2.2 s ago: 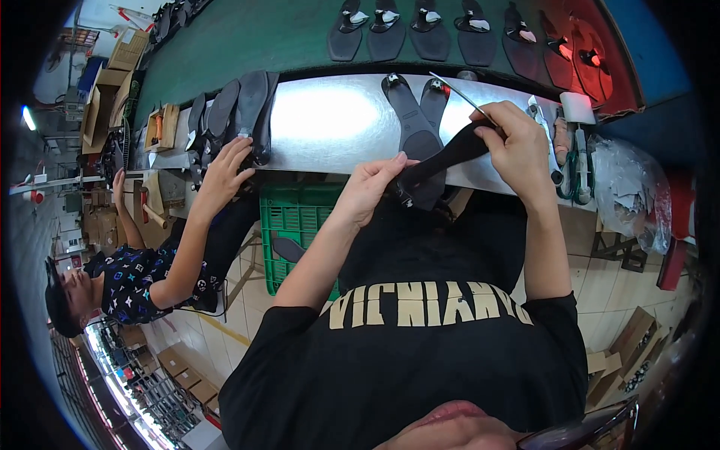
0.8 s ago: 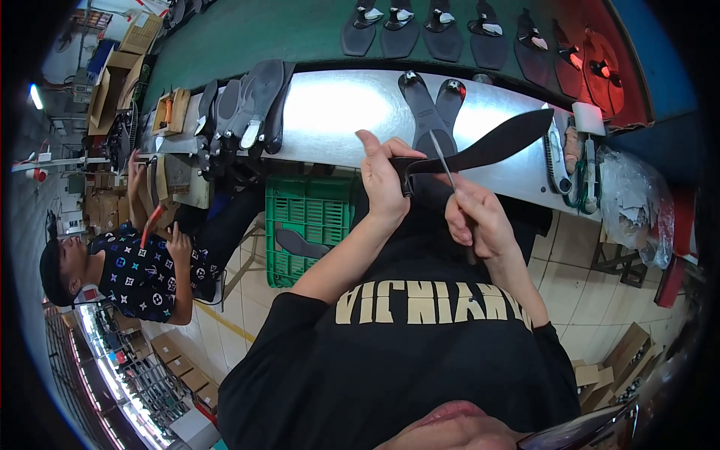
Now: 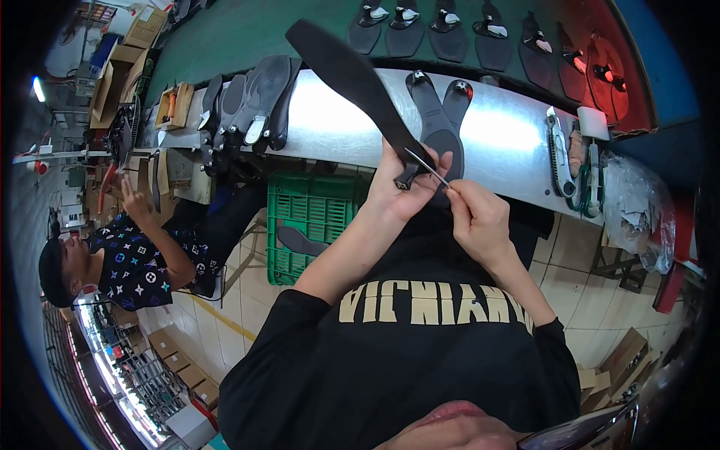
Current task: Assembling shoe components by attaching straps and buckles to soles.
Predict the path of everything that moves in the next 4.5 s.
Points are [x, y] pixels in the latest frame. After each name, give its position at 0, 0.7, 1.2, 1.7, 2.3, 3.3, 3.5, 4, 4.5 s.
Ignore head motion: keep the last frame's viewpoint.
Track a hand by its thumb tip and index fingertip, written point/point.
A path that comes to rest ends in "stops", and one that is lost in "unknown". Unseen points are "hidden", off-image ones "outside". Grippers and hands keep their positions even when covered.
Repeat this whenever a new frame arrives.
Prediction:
black heeled shoe sole: [362, 92] [250, 67] [239, 104] stops
black heeled shoe sole: [436, 128] [438, 134] [442, 171] [471, 104] [472, 143] [363, 93] [393, 96] [401, 99] [444, 98]
wooden-handled awl: [444, 182] [456, 124] [488, 137] [446, 176] [439, 192] [441, 181] [435, 182] [457, 162] [457, 142]
left hand: [386, 126]/[413, 143] [230, 87]/[256, 88] [373, 106]/[386, 115] [411, 120]/[432, 127] [387, 112]/[425, 133] [381, 127]/[411, 139] [377, 121]/[411, 139] [380, 117]/[412, 134] [399, 117]/[430, 130]
right hand: [451, 192]/[454, 191] [444, 154]/[462, 139] [482, 169]/[479, 149] [455, 181]/[454, 142] [444, 193]/[441, 154] [448, 192]/[448, 187] [442, 193]/[444, 192] [444, 178]/[446, 170] [441, 161]/[444, 158]

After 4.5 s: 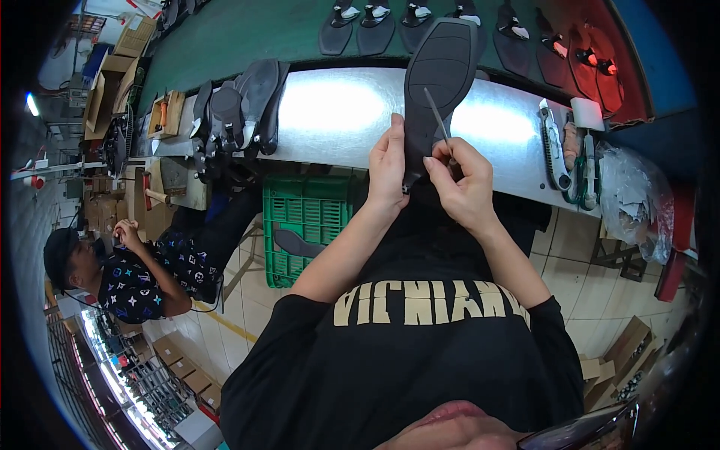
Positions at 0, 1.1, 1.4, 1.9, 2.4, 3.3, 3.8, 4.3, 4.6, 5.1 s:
black heeled shoe sole: [432, 96] [232, 110] [232, 110] [232, 110] [232, 110] [232, 110] [232, 110] [232, 110] hidden hidden
black heeled shoe sole: hidden [449, 139] [465, 149] [473, 154] [470, 147] [475, 166] [370, 116] [316, 91] [205, 99] [220, 105]
wooden-handled awl: [447, 141] [443, 116] [458, 200] [455, 207] [444, 207] [417, 222] [424, 196] [427, 184] [486, 129] [515, 119]
black square-toed shoe sole: [336, 32] [336, 32] [336, 32] [336, 32] [336, 32] [336, 32] [336, 32] [336, 32] [336, 32] [310, 20]
glossy black shoe heel: [344, 13] [344, 13] [344, 13] [344, 13] [344, 13] [344, 13] [344, 13] [344, 13] [344, 13] [315, 6]
left hand: [387, 118]/[419, 129] [372, 137]/[403, 145] [398, 156]/[419, 166] [426, 173]/[435, 182] [388, 139]/[427, 160] [334, 138]/[401, 163] [374, 141]/[407, 159] [302, 109]/[338, 121] [206, 100]/[204, 113] [327, 20]/[308, 15]
right hand: [431, 161]/[434, 157] [446, 157]/[433, 131] [459, 208]/[452, 186] [453, 218]/[451, 193] [441, 217]/[439, 179] [431, 226]/[423, 217] [431, 205]/[434, 205] [437, 192]/[437, 193] [496, 140]/[491, 136] [524, 137]/[522, 109]

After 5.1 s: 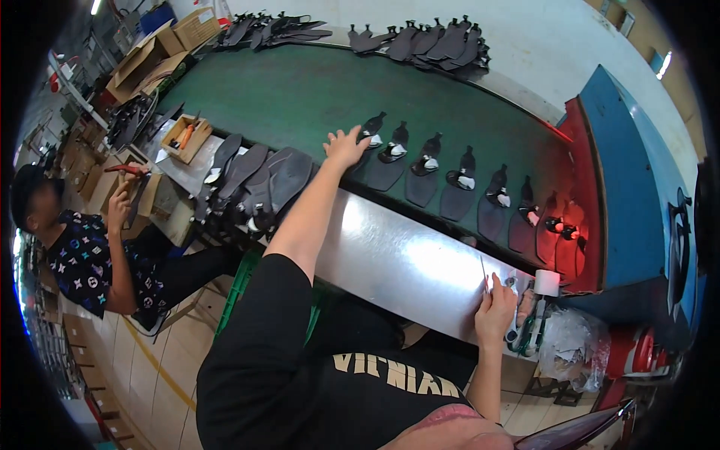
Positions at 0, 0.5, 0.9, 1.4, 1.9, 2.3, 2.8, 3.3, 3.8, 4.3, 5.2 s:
wooden-handled awl: [487, 287] [494, 307] stops
black square-toed shoe sole: [361, 151] [371, 192] [459, 323] [421, 331] [418, 331] [413, 336] [413, 340] [413, 336] [415, 336] [411, 341] [412, 344]
glossy black shoe heel: [370, 139] [382, 162] [397, 295] [385, 311] [385, 312] [385, 319] [387, 327] [393, 319] [394, 320] [391, 319] [382, 328]
left hand: [364, 141]/[350, 126] [370, 177]/[372, 162] [387, 299]/[399, 282] [381, 315]/[390, 294] [382, 318]/[391, 296] [381, 324]/[391, 303] [373, 331]/[393, 316] [382, 321]/[402, 304] [385, 327]/[403, 306] [384, 324]/[402, 305] [389, 312]/[401, 315]
right hand: [488, 296]/[495, 275] [451, 301]/[453, 286] [448, 317]/[467, 303] [416, 344]/[425, 314] [413, 345]/[419, 317] [414, 346]/[417, 318] [410, 348]/[415, 323] [410, 341]/[415, 321] [410, 344]/[411, 335] [399, 351]/[407, 338] [408, 338]/[419, 338]

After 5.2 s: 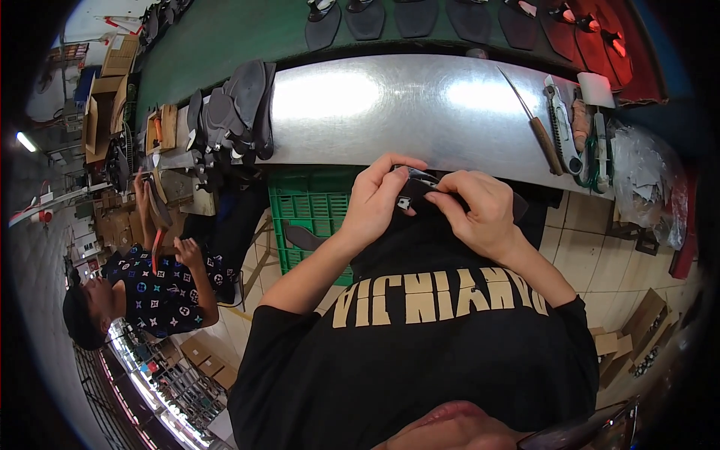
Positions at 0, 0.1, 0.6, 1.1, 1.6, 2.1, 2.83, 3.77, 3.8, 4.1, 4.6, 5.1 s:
wooden-handled awl: [533, 120] [533, 120] [533, 120] [480, 141] [430, 163] [426, 187] [411, 179] [527, 106] [525, 105] [529, 120] stops
black square-toed shoe sole: [452, 200] [453, 201] [452, 207] [412, 107] [446, 118] [450, 146] [357, 83] [214, 107] stops
glossy black shoe heel: [409, 191] [411, 194] [397, 198] [371, 169] [389, 178] [375, 179] [390, 168] [204, 155] stops
black square-toed shoe sole: [322, 26] [322, 26] [322, 26] [322, 26] [322, 26] [322, 26] [322, 26] [322, 26] [322, 26] [301, 21] [490, 136] [444, 188]
glossy black shoe heel: [321, 8] [321, 8] [321, 8] [321, 8] [321, 8] [321, 8] [321, 8] [321, 8] [321, 8] [299, 21] [394, 149] [388, 176]
left hand: [403, 169]/[421, 168] [404, 174]/[420, 172] [401, 181]/[410, 176] [365, 143]/[379, 140] [370, 141]/[397, 151] [316, 162]/[388, 157] [354, 124]/[379, 149] [289, 17]/[270, 14] [299, 15]/[282, 12] [305, 23]/[293, 19] [382, 156]/[388, 132] [378, 182]/[374, 153]
right hand: [436, 195]/[448, 191] [436, 196]/[449, 193] [441, 181]/[446, 182] [485, 152]/[478, 124] [437, 182]/[423, 166] [434, 190]/[419, 185] [417, 189]/[423, 191] [532, 112]/[531, 92] [531, 112]/[530, 90] [532, 139]/[530, 118] [480, 164]/[480, 131] [437, 209]/[428, 170]

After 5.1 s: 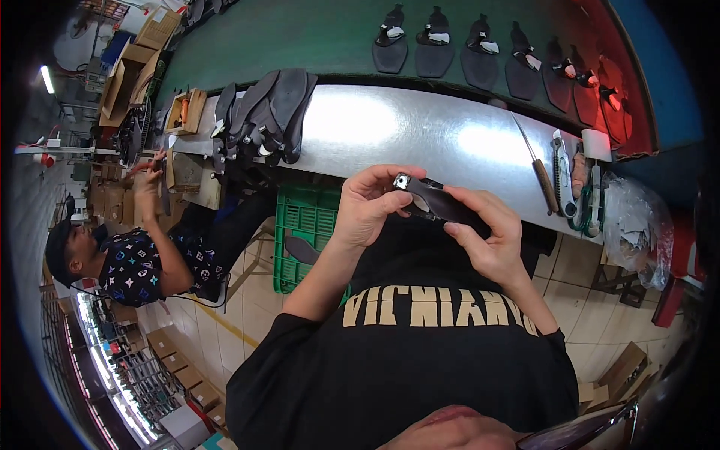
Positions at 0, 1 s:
glossy black shoe heel: [413, 193] [420, 209]
left hand: [404, 198]/[405, 171] [407, 214]/[418, 191]

